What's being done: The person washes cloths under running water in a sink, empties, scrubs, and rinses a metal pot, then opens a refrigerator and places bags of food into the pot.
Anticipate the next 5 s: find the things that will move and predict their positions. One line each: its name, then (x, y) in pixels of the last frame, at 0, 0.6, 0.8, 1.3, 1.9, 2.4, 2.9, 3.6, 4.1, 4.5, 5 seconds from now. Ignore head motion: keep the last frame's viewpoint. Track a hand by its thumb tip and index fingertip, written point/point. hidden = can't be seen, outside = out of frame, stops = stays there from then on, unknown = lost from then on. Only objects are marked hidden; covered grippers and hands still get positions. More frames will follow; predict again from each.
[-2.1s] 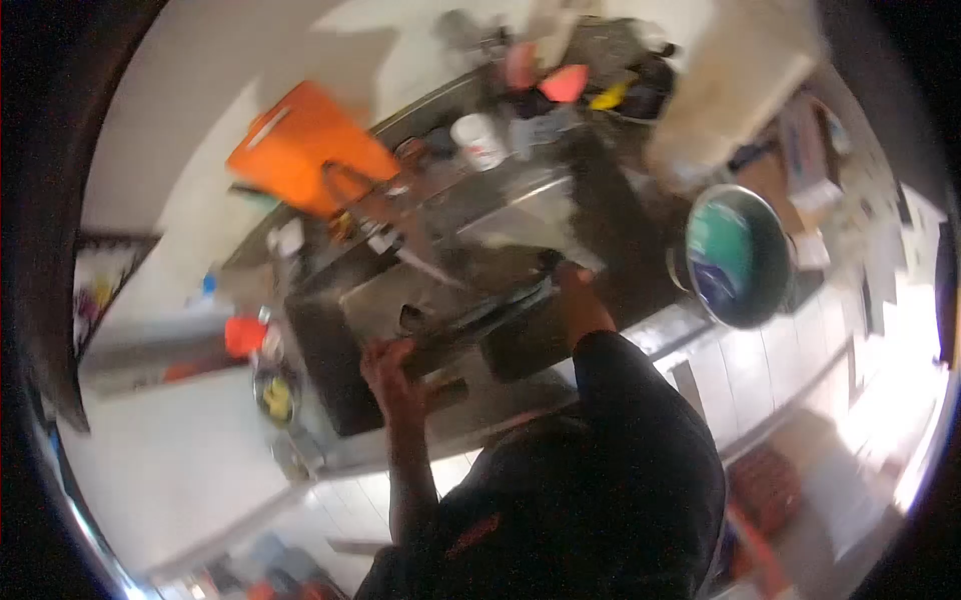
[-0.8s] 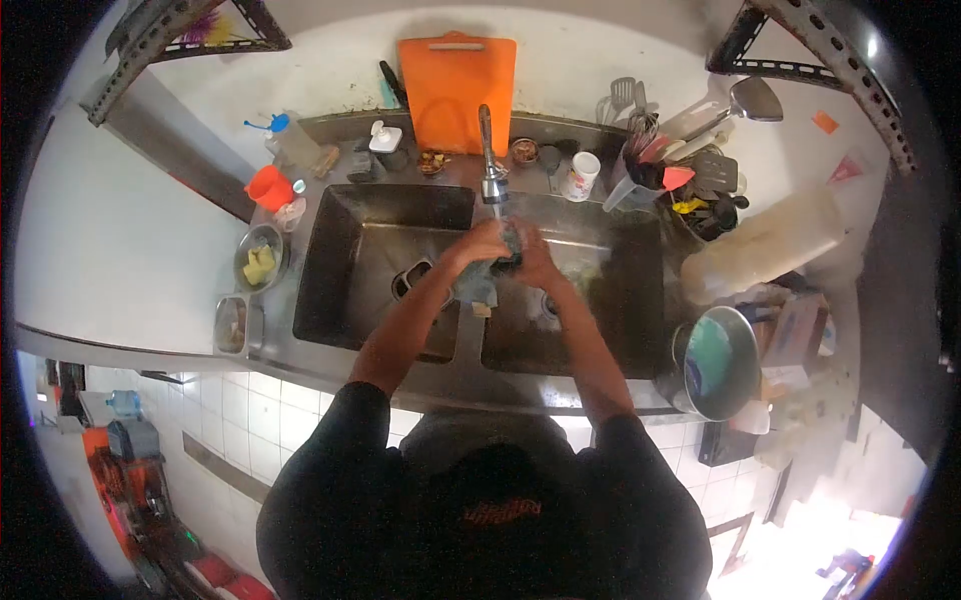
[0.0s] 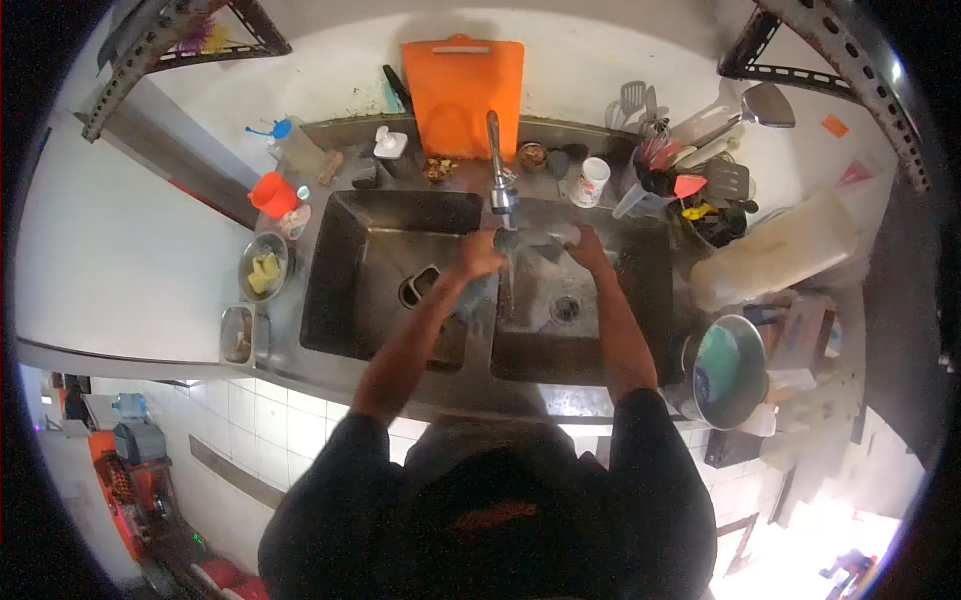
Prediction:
gray-green cloth: (510, 244) (522, 241) (517, 252) (490, 274) (502, 268) (490, 288) (494, 270) (518, 252) (517, 261) (479, 291) (508, 251)
left hand: (501, 259)/(501, 236) (514, 250)/(509, 230) (527, 238)/(517, 221) (512, 250)/(519, 256) (503, 277)/(501, 268) (511, 276)/(513, 270) (515, 262)/(509, 250) (509, 245)/(517, 233) (504, 248)/(515, 236) (508, 274)/(506, 257) (499, 255)/(505, 234)
right hand: (562, 248)/(569, 222) (549, 242)/(546, 219) (519, 257)/(524, 239) (526, 267)/(510, 239) (510, 272)/(502, 244) (515, 268)/(508, 242) (515, 252)/(515, 238) (506, 259)/(507, 256) (535, 248)/(516, 261) (520, 278)/(509, 243) (509, 259)/(516, 242)

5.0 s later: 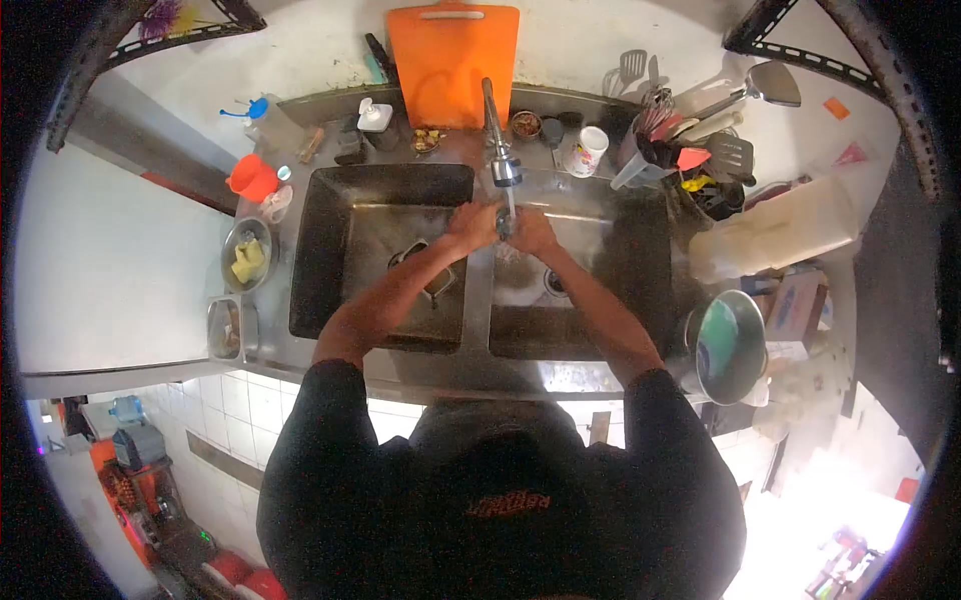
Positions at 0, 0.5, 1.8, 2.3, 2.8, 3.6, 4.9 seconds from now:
gray-green cloth: (505, 225) (521, 219) (505, 237) (520, 215) (505, 238) (520, 231) (525, 230)
left hand: (496, 230)/(502, 208) (499, 219)/(510, 199) (491, 230)/(496, 218) (508, 210)/(515, 202) (507, 245)/(511, 212) (511, 226)/(506, 211) (524, 244)/(522, 211)
right hand: (506, 234)/(513, 216) (507, 240)/(505, 238) (502, 248)/(499, 245) (515, 253)/(511, 257) (512, 250)/(518, 220) (525, 230)/(527, 223) (529, 244)/(526, 228)

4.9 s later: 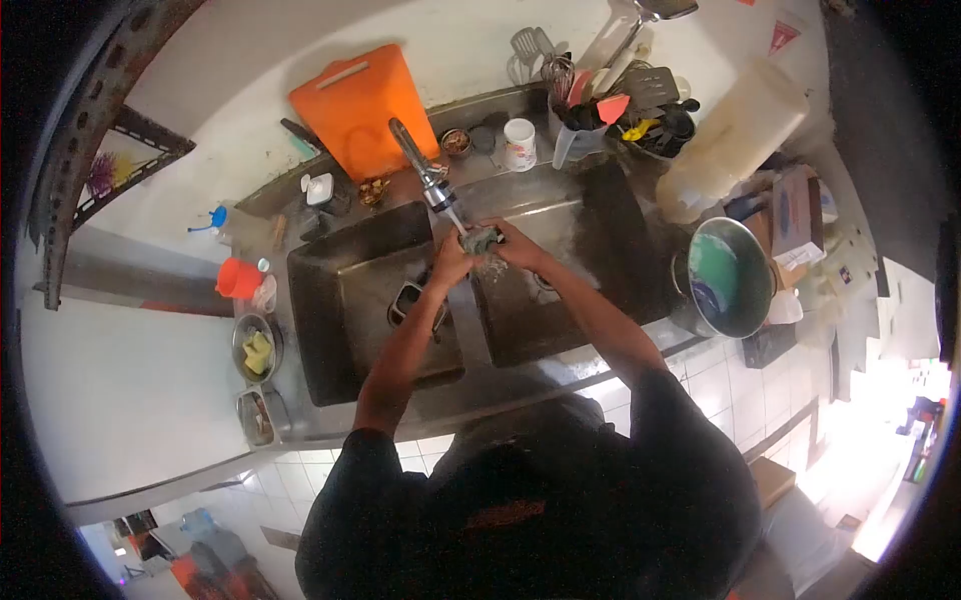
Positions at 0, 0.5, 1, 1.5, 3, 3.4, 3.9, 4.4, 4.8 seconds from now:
gray-green cloth: (480, 242) (477, 275) (472, 255) (470, 288) (481, 252) (471, 293) (429, 306) (482, 298) (484, 301)
left hand: (484, 255)/(472, 225) (478, 255)/(482, 237) (474, 267)/(464, 238) (476, 256)/(474, 252) (469, 259)/(472, 229) (479, 266)/(461, 254) (430, 285)/(429, 286) (482, 265)/(478, 255) (482, 291)/(472, 286)
right hand: (489, 253)/(481, 239) (497, 259)/(474, 223) (481, 262)/(475, 245) (493, 255)/(473, 235) (481, 255)/(479, 262) (520, 221)/(505, 235) (472, 209)/(440, 227) (457, 257)/(459, 253) (505, 206)/(498, 224)

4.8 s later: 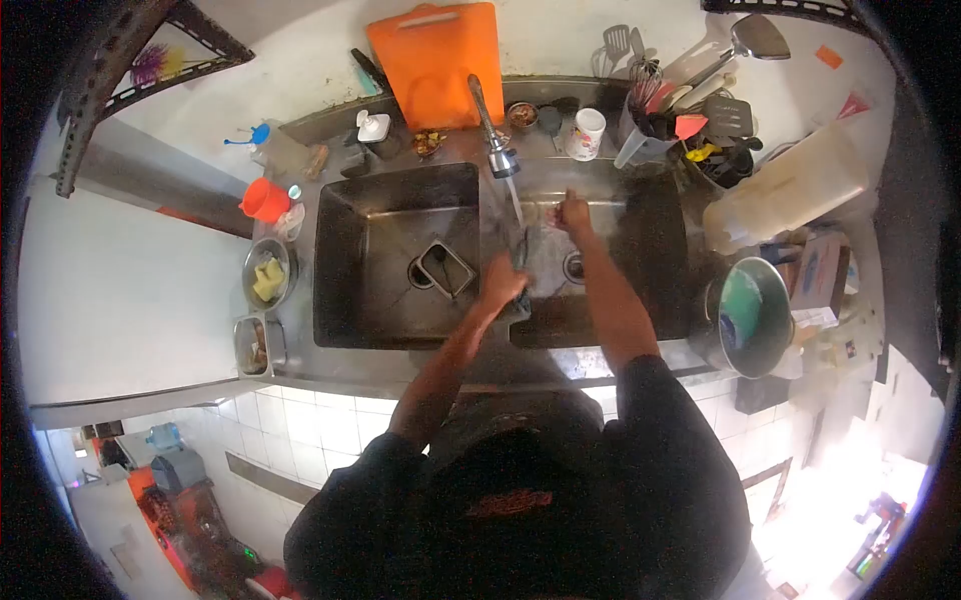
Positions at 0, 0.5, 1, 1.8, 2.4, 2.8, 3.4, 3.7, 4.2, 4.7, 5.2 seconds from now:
gray-green cloth: (520, 277) (505, 243) (519, 252) (516, 242) (514, 274) (541, 272) (624, 334) (620, 386) (620, 521) (543, 462) (467, 404)
left hand: (520, 267)/(510, 260) (506, 249)/(499, 235) (515, 270)/(508, 243) (513, 249)/(513, 224) (522, 271)/(505, 253) (494, 290)/(479, 280) (607, 283)/(589, 270) (606, 352)/(595, 326) (559, 531)/(545, 503) (482, 471)/(470, 465) (414, 390)/(413, 382)
right hand: (558, 190)/(546, 206) (504, 218)/(494, 231) (517, 218)/(523, 221) (510, 216)/(510, 219) (538, 237)/(530, 240) (608, 224)/(606, 228) (727, 233)/(707, 226) (761, 349)/(755, 328) (759, 495)/(752, 480) (617, 450)/(617, 438) (521, 395)/(522, 385)

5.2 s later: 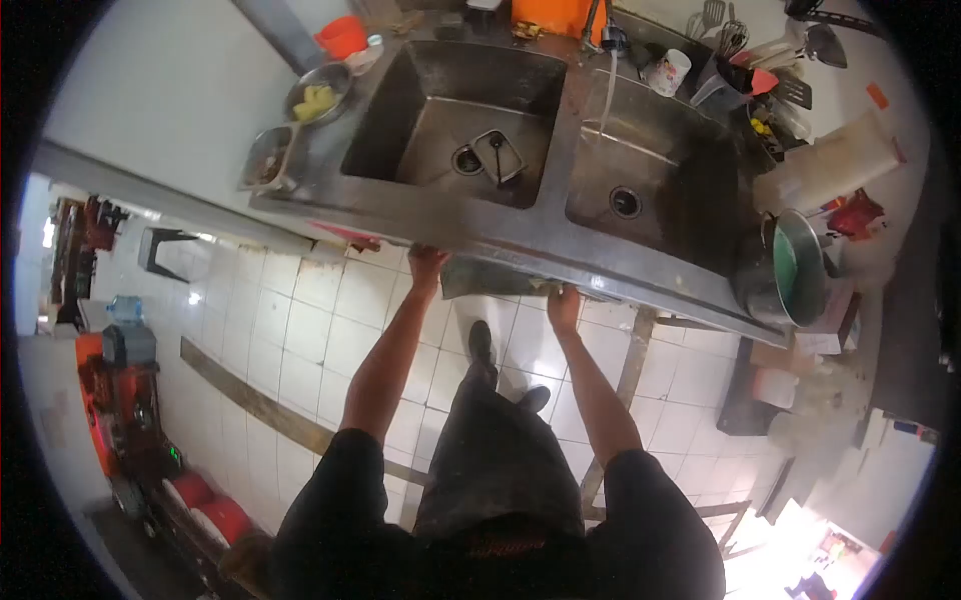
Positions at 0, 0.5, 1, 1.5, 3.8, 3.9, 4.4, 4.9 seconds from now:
purple cloth: hidden hidden hidden (759, 260) (629, 151) (629, 151) (629, 151) (595, 168)
left hand: (438, 244)/(438, 237) (455, 230)/(450, 219) (455, 259)/(450, 243) (557, 259)/(556, 243) (611, 107)/(617, 105) (613, 107)/(613, 107) (650, 117)/(647, 110) (603, 114)/(601, 103)
right hand: (555, 286)/(559, 275) (543, 259)/(550, 254) (659, 329)/(660, 329) (748, 280)/(751, 266) (609, 113)/(593, 111) (604, 100)/(597, 100) (614, 105)/(610, 107) (588, 173)/(597, 174)

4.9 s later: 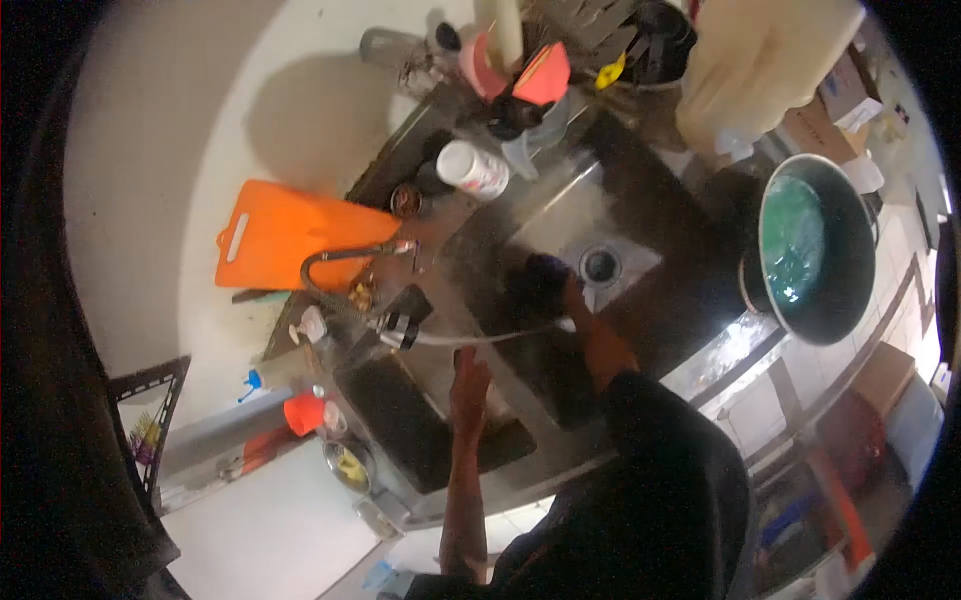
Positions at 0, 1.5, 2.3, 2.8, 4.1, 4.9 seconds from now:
purple cloth: (544, 282) (477, 341) (461, 335) (474, 368) (489, 351) (465, 357)
left hand: (487, 371)/(474, 347) (432, 347)/(443, 354) (488, 363)/(493, 357) (483, 386)/(483, 384) (483, 391)/(481, 384) (470, 357)/(462, 341)
right hand: (544, 293)/(550, 278) (475, 310)/(484, 293) (458, 333)/(473, 307) (483, 223)/(491, 229) (480, 292)/(485, 305) (479, 364)/(443, 340)

